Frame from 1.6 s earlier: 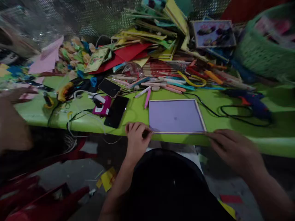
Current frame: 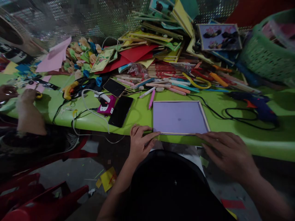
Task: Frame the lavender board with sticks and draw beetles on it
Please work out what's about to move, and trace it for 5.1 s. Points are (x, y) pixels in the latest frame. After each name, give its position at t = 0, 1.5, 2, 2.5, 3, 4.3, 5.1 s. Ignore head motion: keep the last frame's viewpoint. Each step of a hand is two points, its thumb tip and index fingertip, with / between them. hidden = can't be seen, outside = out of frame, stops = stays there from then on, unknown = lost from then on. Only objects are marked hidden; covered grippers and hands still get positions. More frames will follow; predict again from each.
lavender board framed with sticks: (179, 117) (179, 117) (179, 117) (178, 117) (178, 118) (174, 120) (174, 120)
left hand: (155, 137)/(159, 132) (152, 140)/(157, 133) (151, 141)/(155, 133) (153, 114)/(157, 109) (162, 103)/(163, 102) (150, 124)/(153, 119) (153, 127)/(156, 117)
right hand: (205, 142)/(197, 135) (174, 141)/(167, 133) (176, 140)/(168, 133) (216, 136)/(213, 135) (215, 132)/(213, 134) (198, 129)/(193, 121) (192, 133)/(189, 121)

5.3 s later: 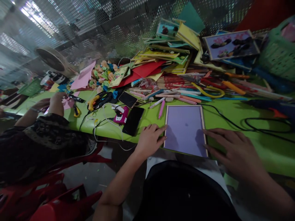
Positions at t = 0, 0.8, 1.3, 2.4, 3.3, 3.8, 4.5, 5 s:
wooden stick: hidden hidden hidden hidden (202, 93) (248, 110) outside outside
wooden stick: hidden hidden hidden hidden (202, 93) (247, 112) outside outside
red chopstick wrapper: hidden hidden hidden hidden (195, 96) (202, 122) (151, 147) hidden
left hand: (165, 137)/(166, 127) (164, 121)/(168, 115) (154, 114)/(159, 108) (177, 84)/(179, 85) (172, 106)/(171, 109) (197, 124)/(189, 133) (139, 160)/(142, 154) (135, 172)/(134, 179)
right hand: (206, 145)/(202, 132) (207, 149)/(201, 136) (208, 150)/(203, 135) (214, 146)/(208, 133) (244, 113)/(229, 105) (213, 115)/(195, 125) unknown

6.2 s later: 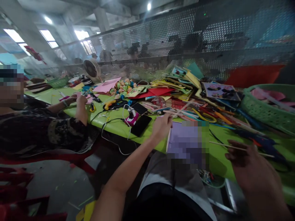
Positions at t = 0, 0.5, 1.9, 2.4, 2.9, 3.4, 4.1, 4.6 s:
wooden stick: (241, 149) (238, 144) (210, 134) (210, 127) (210, 128) (199, 139) (186, 154) (186, 153)
wooden stick: (179, 111) (166, 109) hidden hidden hidden hidden hidden hidden
left hand: (171, 119)/(172, 120) (167, 117)/(168, 115) (181, 126)/(181, 126) (181, 135)/(182, 136) (182, 137)/(183, 139) (159, 134)/(161, 135) (163, 143)/(163, 143) (162, 143)/(162, 144)
right hand: (246, 144)/(230, 143) (237, 139)/(229, 142) (217, 134)/(212, 135) (199, 131)/(197, 130) (197, 132)/(194, 133) unknown

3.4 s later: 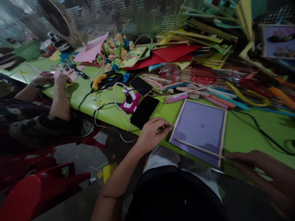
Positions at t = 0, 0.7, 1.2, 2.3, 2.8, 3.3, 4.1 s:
wooden stick: (246, 146) (211, 157) (211, 155) (241, 136) (237, 116) (234, 85) (228, 80)
orange-handled cutters: (279, 96) (279, 96) (279, 96) (279, 96) (279, 96) (268, 96) (249, 94)
left hand: (171, 127)/(172, 129) (176, 138)/(175, 138) (172, 137)/(173, 138) (238, 137)/(232, 135) (232, 113)/(230, 117) (223, 88)/(212, 95) (228, 81)/(216, 89)

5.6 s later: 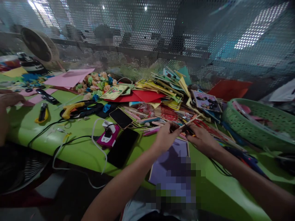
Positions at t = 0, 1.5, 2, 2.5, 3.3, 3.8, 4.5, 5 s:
wooden stick: (183, 126) (183, 127) (176, 131) (172, 128) (206, 148) (193, 185) (172, 187) (173, 187)
orange-handled cutters: (189, 131) hidden (189, 132) (201, 132) (218, 133) stops
left hand: (181, 130)/(178, 130) (181, 129)/(179, 135) (182, 130)/(177, 137) (175, 129)/(179, 128) (176, 138)/(177, 139) (166, 144)/(171, 143) (159, 176)/(161, 175) (158, 179)/(159, 179)

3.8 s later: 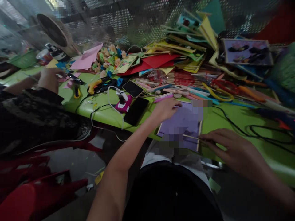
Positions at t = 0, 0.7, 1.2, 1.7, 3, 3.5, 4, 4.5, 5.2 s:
wooden stick: (196, 138) (176, 139) (177, 139) (177, 128) (175, 107) (183, 108) (180, 102) (182, 106) (179, 104)
blue hot glue gun: (281, 118) (281, 118) (281, 118) (293, 122) outside outside (279, 131) (211, 140) (200, 139)
left hand: (176, 108)/(181, 107) (164, 131)/(166, 131) (164, 134)/(165, 134) (162, 127)/(162, 129) (169, 105)/(171, 105) (174, 99)/(177, 98) (169, 97)/(170, 95) (170, 99)/(174, 94) (171, 98)/(175, 94)
right hand: (205, 140)/(198, 139) (187, 144)/(181, 142) (211, 144)/(206, 143) (287, 131)/(292, 130) outside (292, 143)/outside (260, 140)/(261, 142) (204, 153)/(204, 148) (194, 150)/(200, 149)

